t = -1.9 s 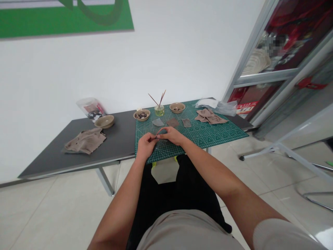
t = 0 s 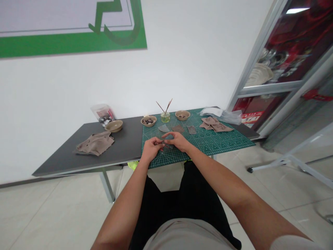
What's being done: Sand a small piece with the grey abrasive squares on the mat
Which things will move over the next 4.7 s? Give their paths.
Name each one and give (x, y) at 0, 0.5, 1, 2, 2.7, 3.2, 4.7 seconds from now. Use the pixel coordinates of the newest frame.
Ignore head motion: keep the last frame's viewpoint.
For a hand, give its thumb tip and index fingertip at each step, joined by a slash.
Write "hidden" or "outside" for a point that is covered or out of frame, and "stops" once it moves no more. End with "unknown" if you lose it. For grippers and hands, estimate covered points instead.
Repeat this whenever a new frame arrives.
left hand: (164, 145)/(161, 144) (165, 144)/(162, 145) (165, 146)/(161, 147) (165, 145)/(163, 146) (162, 142)/(160, 137) (159, 138)/(155, 139) (164, 146)/(163, 147)
right hand: (163, 142)/(162, 138) (163, 142)/(162, 137) (162, 143)/(162, 138) (163, 142)/(166, 137) (167, 137)/(168, 136) (168, 136)/(167, 137) (168, 141)/(165, 138)

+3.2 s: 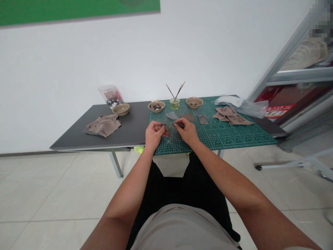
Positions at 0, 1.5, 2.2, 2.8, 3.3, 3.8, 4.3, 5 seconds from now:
grey abrasive square: (181, 125) (173, 131) stops
left hand: (166, 125)/(162, 126) (171, 134)/(170, 135) (174, 135)/(172, 131) (174, 134)/(173, 130) (173, 134)/(173, 130) (174, 135)/(173, 130) (174, 134)/(172, 130) (172, 136)/(171, 133)
right hand: (176, 124)/(174, 124) (175, 129)/(173, 126) (175, 134)/(176, 136) (177, 135)/(177, 137) (178, 135)/(178, 137) (177, 134)/(176, 135) (175, 131)/(174, 133) (176, 135)/(175, 136)

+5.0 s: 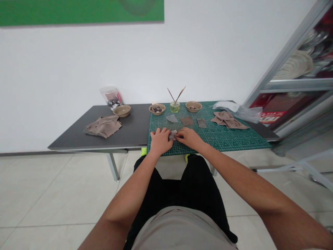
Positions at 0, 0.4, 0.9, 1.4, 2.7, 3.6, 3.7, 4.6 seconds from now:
right hand: (176, 138)/(175, 139) (174, 136)/(174, 137) (175, 136)/(175, 137) (174, 135)/(172, 136) (177, 140)/(175, 140) (172, 135)/(171, 136) (174, 134)/(172, 135) (173, 132)/(173, 131)

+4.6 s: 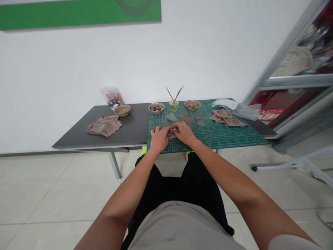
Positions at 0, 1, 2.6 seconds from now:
grey abrasive square: (172, 133) (170, 131) (178, 122)
left hand: (170, 134)/(173, 128) (161, 122)/(162, 121) (167, 128)/(166, 125)
right hand: (172, 130)/(172, 129) (169, 133)/(171, 128) (178, 125)/(179, 126)

